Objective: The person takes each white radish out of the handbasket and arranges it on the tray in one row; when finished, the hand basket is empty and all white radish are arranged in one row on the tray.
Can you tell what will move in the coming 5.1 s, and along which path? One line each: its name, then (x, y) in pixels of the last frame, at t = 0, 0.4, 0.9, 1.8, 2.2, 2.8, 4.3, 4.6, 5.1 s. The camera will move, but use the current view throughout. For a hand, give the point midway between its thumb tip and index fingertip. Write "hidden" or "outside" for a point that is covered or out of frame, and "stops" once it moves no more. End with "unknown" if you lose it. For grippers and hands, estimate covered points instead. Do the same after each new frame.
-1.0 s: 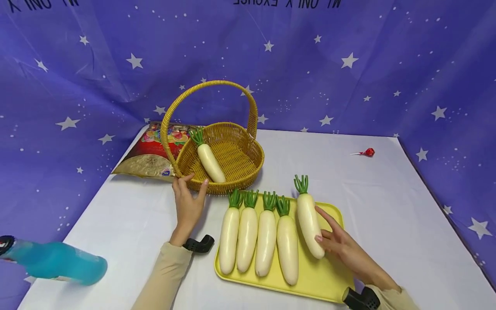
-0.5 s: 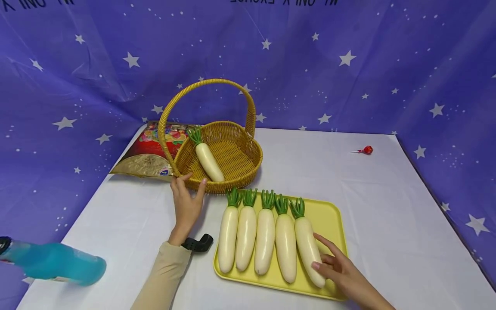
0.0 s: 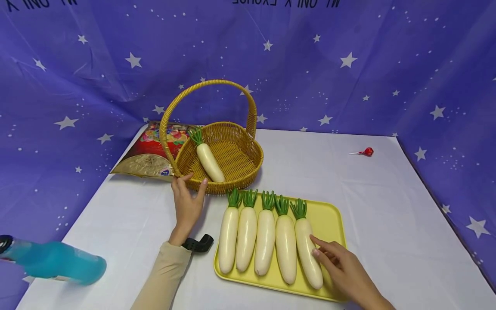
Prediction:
white radish with green leaves: (308, 249) (306, 227) stops
right hand: (311, 245) (309, 235) (261, 191) (215, 140) (204, 148) (202, 160) (208, 154) (209, 153) (202, 160)

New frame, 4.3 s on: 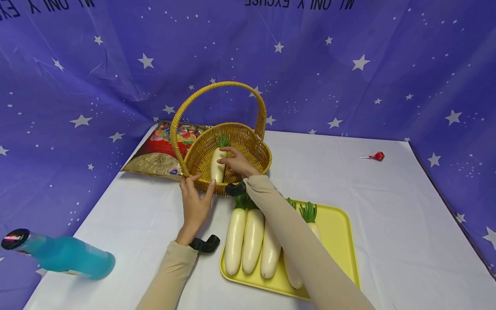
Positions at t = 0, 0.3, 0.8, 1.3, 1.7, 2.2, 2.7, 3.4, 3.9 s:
white radish with green leaves: (219, 163) (218, 163) (218, 163) (219, 163) (220, 163) (221, 161) (220, 151) (301, 181) (335, 249)
right hand: (217, 155) (217, 154) (211, 161) (210, 163) (212, 160) (215, 154) (219, 144) (303, 177) (333, 239)

